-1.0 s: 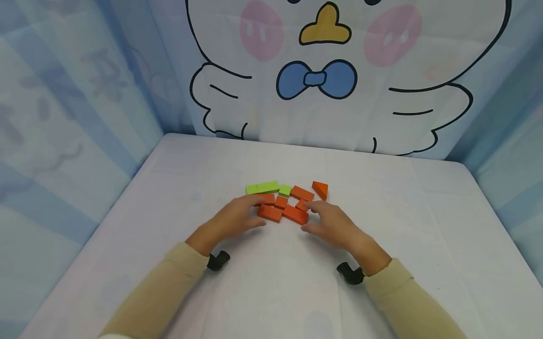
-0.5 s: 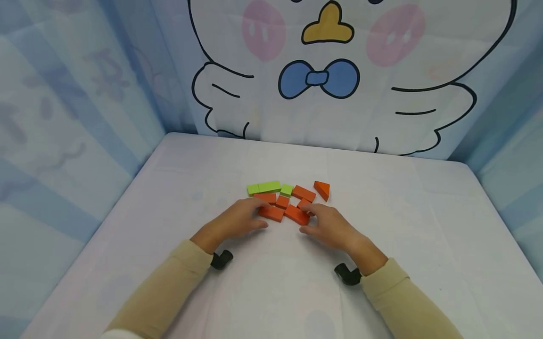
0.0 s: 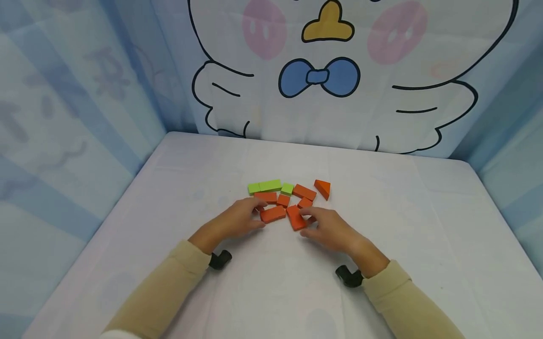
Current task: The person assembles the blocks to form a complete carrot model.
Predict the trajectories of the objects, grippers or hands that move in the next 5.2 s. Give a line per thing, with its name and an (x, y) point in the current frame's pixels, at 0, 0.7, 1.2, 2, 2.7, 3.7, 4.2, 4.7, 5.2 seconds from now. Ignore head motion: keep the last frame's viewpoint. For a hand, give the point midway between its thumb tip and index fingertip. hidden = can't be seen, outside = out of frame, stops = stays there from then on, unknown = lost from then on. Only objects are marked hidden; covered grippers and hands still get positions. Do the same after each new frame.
orange rectangular block: (273, 215) (277, 219) (269, 226) (252, 232) stops
orange rectangular block: (296, 218) (293, 218) (289, 229) (265, 233) stops
orange rectangular block: (305, 193) (305, 193) (305, 193) (305, 193) (305, 193) (307, 194) (319, 209) (321, 214) (321, 217)
left hand: (268, 216) (281, 217) (273, 224) (256, 228) stops
right hand: (300, 222) (295, 215) (290, 227) (266, 231) (274, 218) (307, 201) (318, 220) (325, 214) (325, 215)

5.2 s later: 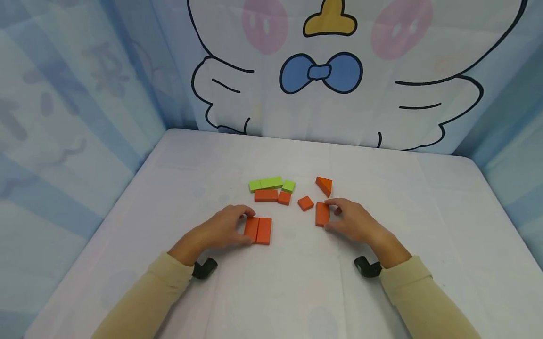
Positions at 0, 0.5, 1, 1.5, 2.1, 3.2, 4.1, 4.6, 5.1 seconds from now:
orange rectangular block: (322, 215) (310, 228) (293, 235) (283, 236) stops
left hand: (256, 228) (260, 229) (266, 229) (266, 231) (268, 233) (270, 234) (262, 228) (261, 217) (264, 179)
right hand: (326, 213) (313, 226) (297, 234) (287, 235) stops

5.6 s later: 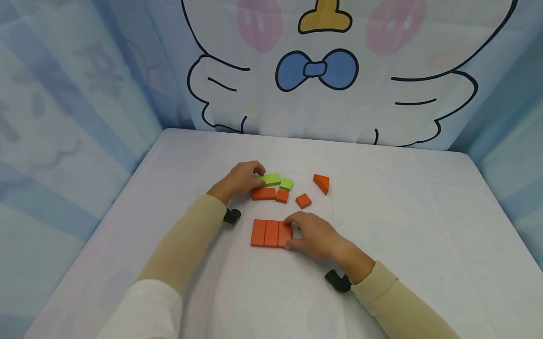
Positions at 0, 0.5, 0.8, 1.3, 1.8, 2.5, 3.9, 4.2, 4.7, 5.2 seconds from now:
green rectangular block: (270, 179) (271, 175) (274, 186) (271, 213) (274, 214) stops
left hand: (267, 178) (269, 174) (271, 184) (267, 209) (270, 210) (271, 212) (273, 212) (272, 211) (268, 223) (268, 225)
right hand: (286, 233) (286, 233) (286, 233) (286, 233) (286, 233) (286, 232) (287, 231) (286, 230) (286, 231) (295, 196)

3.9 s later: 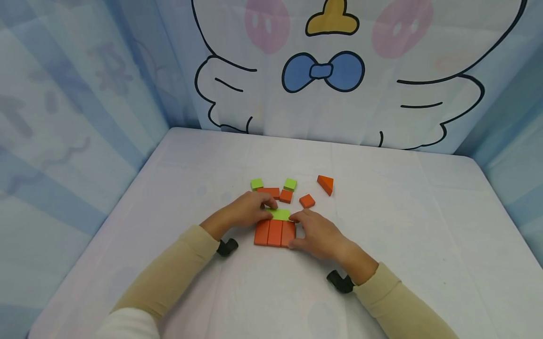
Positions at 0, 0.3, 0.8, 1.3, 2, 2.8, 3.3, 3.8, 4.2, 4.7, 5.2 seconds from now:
small green square block: (290, 185) (290, 185) (290, 185) (290, 185) (290, 184) (296, 188) (312, 208) (306, 203) (300, 202) (296, 205) (294, 205)
small orange square block: (307, 202) (307, 202) (307, 202) (307, 202) (307, 202) (307, 202) (307, 202) (299, 194) stops
left hand: (276, 212) (276, 211) (272, 223) stops
right hand: (290, 231) (290, 230) (289, 230) (299, 196) (295, 181) (299, 188) (314, 207) (309, 203) (301, 202) (297, 205) (295, 205)

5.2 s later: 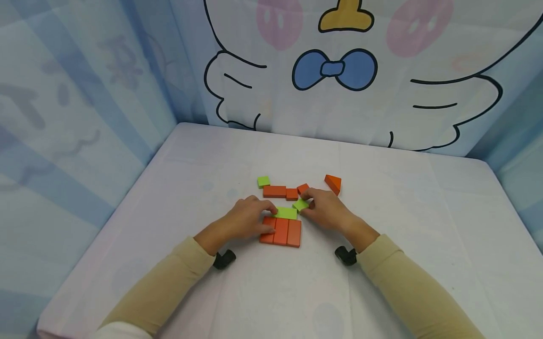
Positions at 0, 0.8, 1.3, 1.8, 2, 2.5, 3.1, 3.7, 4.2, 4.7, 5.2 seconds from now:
small green square block: (264, 181) (264, 181) (264, 181) (264, 181) (264, 181) (264, 181) (256, 187) (263, 205) (267, 201) stops
left hand: (277, 222) (278, 222) (278, 222) (277, 215) (270, 193) (265, 179) (257, 187) (264, 205) (268, 201) stops
right hand: (302, 204) (302, 210) (296, 216) stops

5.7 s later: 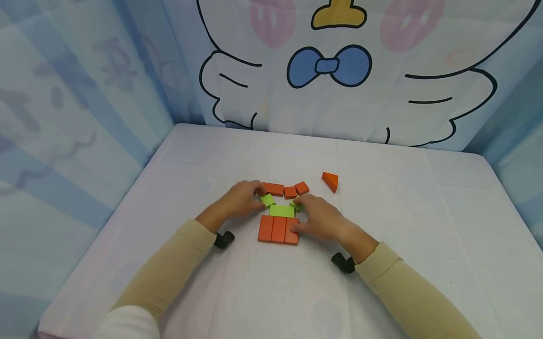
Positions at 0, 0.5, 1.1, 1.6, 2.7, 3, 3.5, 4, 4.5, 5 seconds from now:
small orange square block: (302, 188) (302, 188) (302, 188) (302, 187) (306, 191) (296, 217) (275, 248) stops
left hand: (268, 200) (272, 211) stops
right hand: (293, 214) (293, 214) (299, 200) (303, 186) (308, 191) (299, 217) (280, 247) (278, 248) (276, 245) (284, 225)

